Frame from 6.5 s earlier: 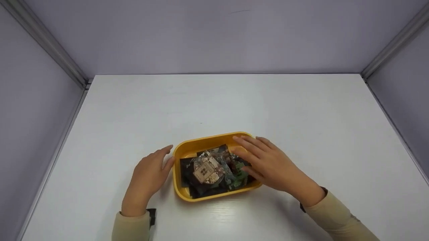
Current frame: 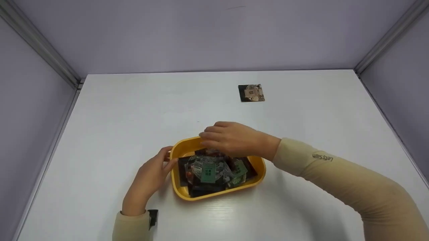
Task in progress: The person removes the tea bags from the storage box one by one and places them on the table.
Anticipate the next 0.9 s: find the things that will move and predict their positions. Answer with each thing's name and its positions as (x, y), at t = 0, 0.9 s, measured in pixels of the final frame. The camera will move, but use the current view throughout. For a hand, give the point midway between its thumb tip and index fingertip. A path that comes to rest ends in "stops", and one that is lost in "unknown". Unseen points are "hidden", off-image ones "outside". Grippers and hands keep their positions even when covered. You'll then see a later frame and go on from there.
right hand: (208, 145) (211, 182)

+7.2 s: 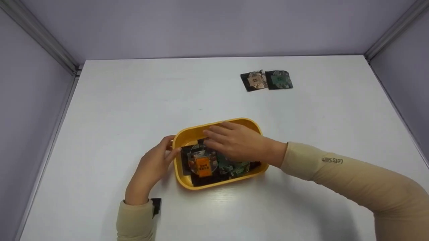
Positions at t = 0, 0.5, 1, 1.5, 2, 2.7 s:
black tea bag with orange label: (203, 167) (202, 166) (203, 166) (206, 164) (215, 152) (257, 109)
right hand: (213, 145) (207, 169) (209, 171) (208, 165) (217, 149) (264, 107)

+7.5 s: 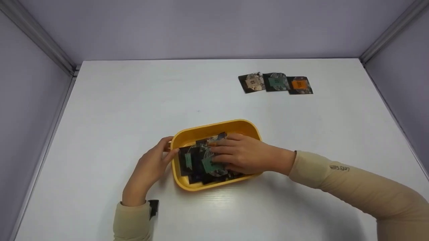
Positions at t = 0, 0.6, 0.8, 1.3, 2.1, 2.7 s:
black tea bag with green label: (213, 163) (213, 162) (210, 159) (212, 157) (236, 117) (255, 103)
right hand: (219, 163) (215, 167) (215, 163) (216, 156) (245, 117) (261, 99)

